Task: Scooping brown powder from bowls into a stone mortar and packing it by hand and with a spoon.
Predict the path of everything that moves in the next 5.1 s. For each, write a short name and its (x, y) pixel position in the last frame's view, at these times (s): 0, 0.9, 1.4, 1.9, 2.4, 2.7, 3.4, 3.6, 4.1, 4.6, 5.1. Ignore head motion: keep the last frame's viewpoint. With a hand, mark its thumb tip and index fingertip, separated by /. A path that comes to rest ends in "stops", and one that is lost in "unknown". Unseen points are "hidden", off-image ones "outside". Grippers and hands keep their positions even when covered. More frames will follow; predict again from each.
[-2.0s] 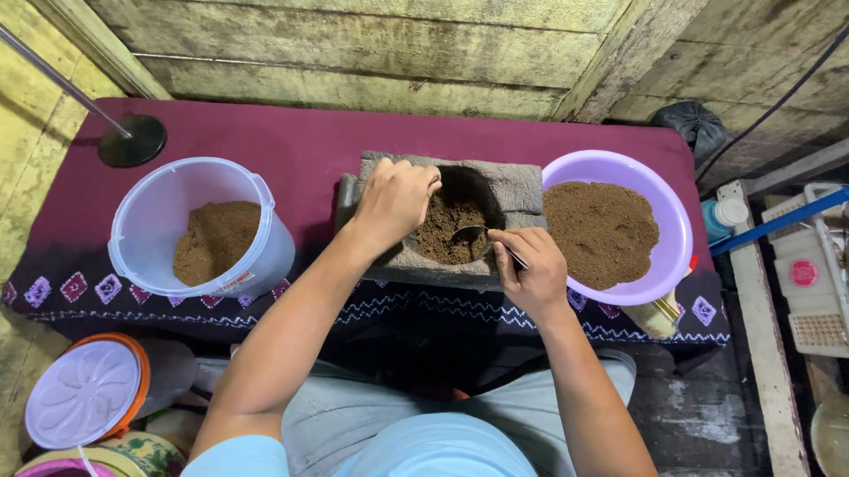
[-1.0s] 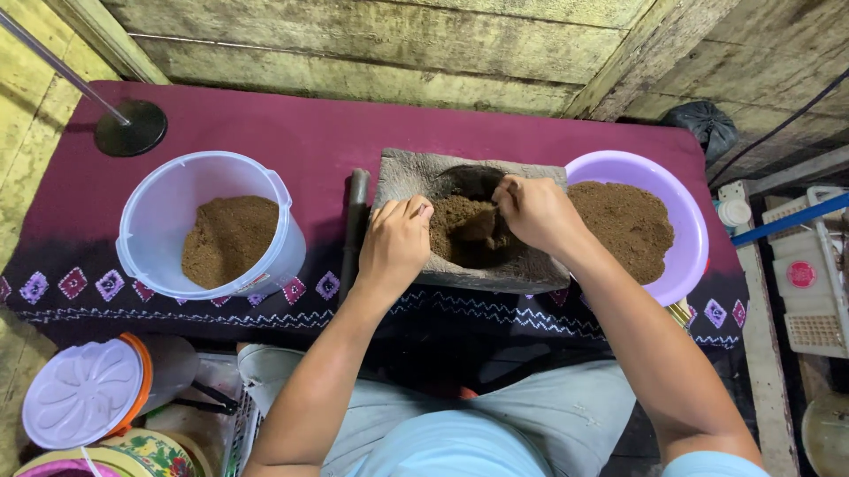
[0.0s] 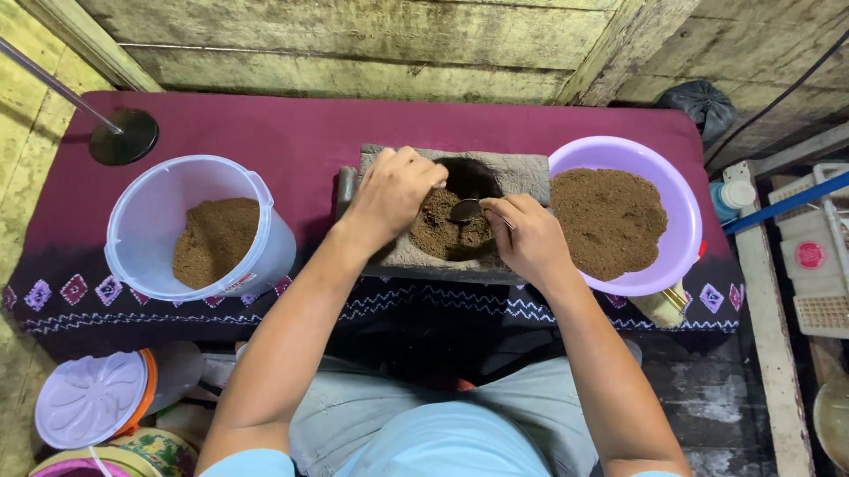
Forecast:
metal spoon: (478, 209) (448, 181) (481, 206) (450, 224) (462, 187) (460, 202) (457, 238) (461, 237) (483, 219) stops
metal spoon: (414, 208) (405, 205) (402, 204) (401, 203) (400, 202) (401, 201) (401, 203) (401, 208) (421, 193) (415, 220) (437, 190)
left hand: (440, 177)/(437, 178) (400, 196)/(399, 209) (401, 197)/(402, 206) (399, 196)/(401, 208) (400, 199)/(400, 207) (400, 197)/(399, 209) (402, 201)/(401, 207) (403, 208)/(401, 210) (420, 190)/(431, 189) (419, 216)/(411, 219) (448, 184)/(439, 192)
right hand: (491, 211)/(482, 207) (469, 198)/(456, 186) (485, 193)/(482, 196) (448, 223)/(441, 233) (480, 200)/(470, 184) (479, 215)/(480, 214) (471, 237)/(470, 234) (476, 239)/(471, 235) (497, 218)/(487, 217) stops

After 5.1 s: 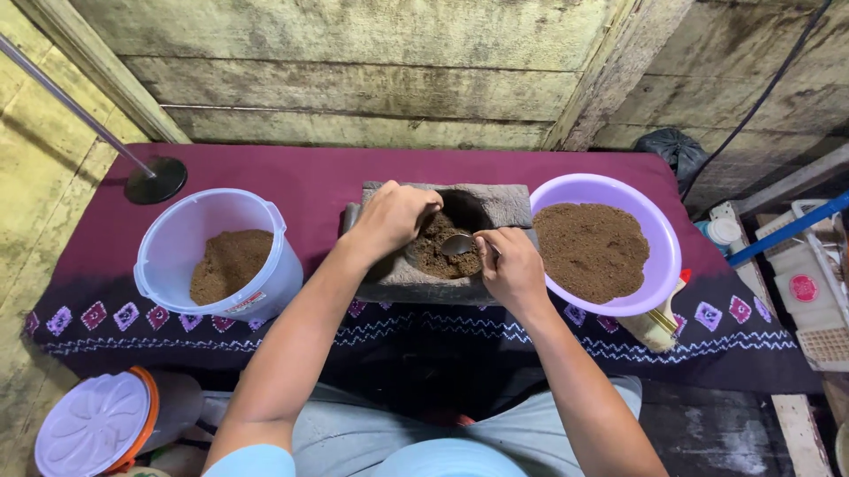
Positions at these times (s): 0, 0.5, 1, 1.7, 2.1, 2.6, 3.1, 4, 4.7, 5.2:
metal spoon: (470, 244) (470, 244) (468, 248) (457, 245) (451, 218) (451, 246) (451, 240) (450, 231) (466, 224) (476, 242)
metal spoon: (428, 216) (425, 216) (405, 236) (400, 231) (393, 227) (393, 229) (395, 228) (403, 235) (396, 225) hidden
left hand: (438, 210)/(431, 217) (439, 210)/(438, 216) (413, 222)/(420, 223) (399, 227)/(401, 234) (398, 231)/(401, 236) (399, 232)/(401, 237) (399, 232)/(401, 236) (405, 231)/(406, 235) (406, 224)/(409, 227) (409, 231)/(410, 233)
right hand: (480, 239)/(475, 241) (480, 240)/(474, 244) (478, 242)/(475, 245) (471, 244)/(467, 248) (460, 215)/(463, 217) (464, 244)/(467, 248) (470, 224)/(470, 227) (460, 232)/(461, 233) (465, 214)/(461, 226) (491, 253)/(485, 243)

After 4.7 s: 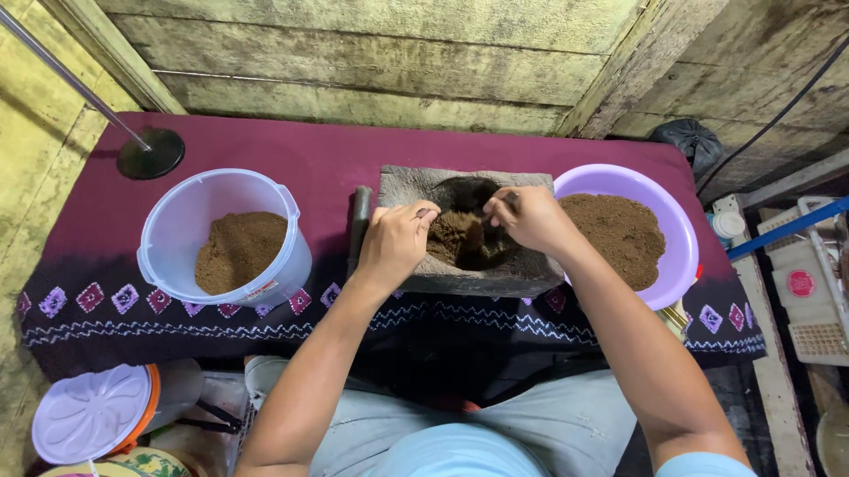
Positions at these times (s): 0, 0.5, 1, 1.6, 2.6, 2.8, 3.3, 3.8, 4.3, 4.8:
metal spoon: (494, 215) (506, 235) (492, 237) (489, 216) (480, 225) hidden hidden hidden (494, 217) (505, 208)
metal spoon: (423, 215) hidden hidden hidden hidden hidden hidden hidden hidden (455, 226)
left hand: (435, 214)/(436, 217) (436, 221)/(435, 223) (435, 221)/(433, 224) (433, 219)/(432, 222) (431, 218)/(431, 224) (429, 217)/(430, 224) (430, 218)/(430, 223) (432, 219)/(429, 223) (434, 219)/(430, 223) (457, 231)/(452, 233)
right hand: (494, 204)/(488, 216) (521, 247)/(515, 236) (507, 249)/(499, 241) (500, 224)/(506, 223) (490, 217)/(494, 211) (488, 211)/(494, 205) (484, 216)/(489, 211) (476, 223)/(474, 213) (506, 223)/(503, 218) (516, 216)/(511, 213)

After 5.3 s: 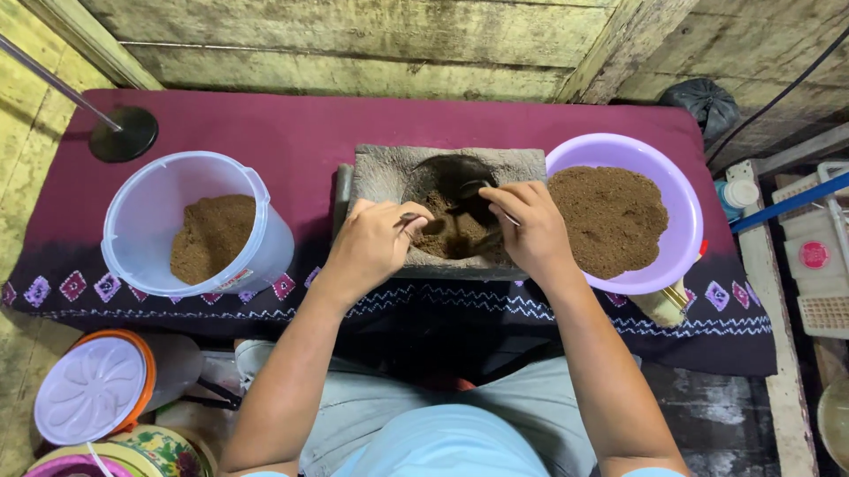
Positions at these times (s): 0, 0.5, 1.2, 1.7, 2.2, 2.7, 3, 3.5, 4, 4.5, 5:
metal spoon: (483, 191) (485, 193) (486, 195) (488, 193) (490, 191) (492, 193) (491, 193) (498, 185) (506, 178) (505, 180) (500, 187)
metal spoon: (411, 219) (447, 193) (416, 219) (428, 218) (439, 218) (426, 172) (442, 174) (418, 188) (442, 177) (431, 181) (420, 185)
left hand: (426, 219)/(428, 221) (451, 192)/(440, 200) (429, 229)/(420, 231) (442, 174)/(448, 176) (456, 217)/(454, 227) (428, 178)/(421, 181) (454, 172)/(437, 182) (429, 190)/(417, 196) (452, 180)/(439, 188) (434, 179)/(429, 180) (435, 173)/(441, 170)
right hand: (493, 206)/(483, 195) (498, 201)/(488, 194) (498, 202)/(488, 196) (503, 197)/(494, 192) (505, 198)/(495, 192) (505, 197)/(495, 194) (505, 197)/(495, 193) (517, 194)/(505, 187) (523, 188)/(512, 183) (521, 191)/(511, 185) (515, 195)/(505, 189)

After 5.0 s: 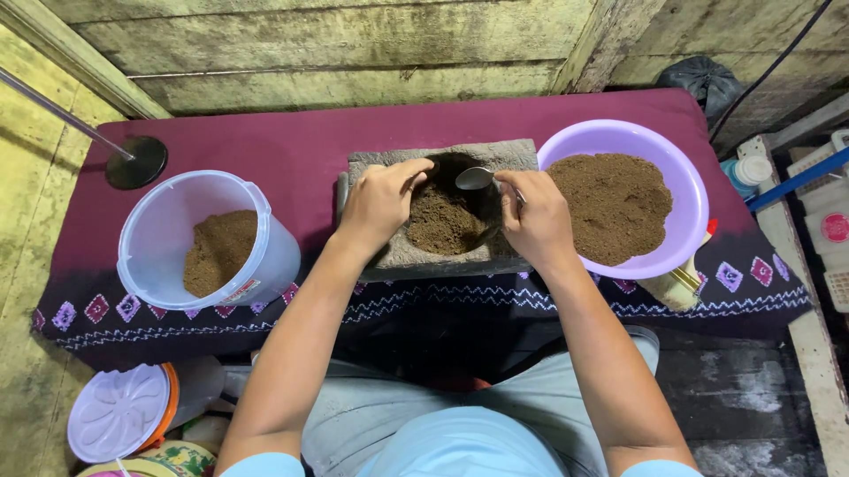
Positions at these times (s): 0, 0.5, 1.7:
metal spoon: (411, 183) (423, 212) hidden
left hand: (425, 169)/(431, 167) (433, 211)/(423, 232) (393, 198)/(400, 204)
right hand: (507, 186)/(496, 180) (502, 186)/(492, 180) (460, 211)/(473, 217)

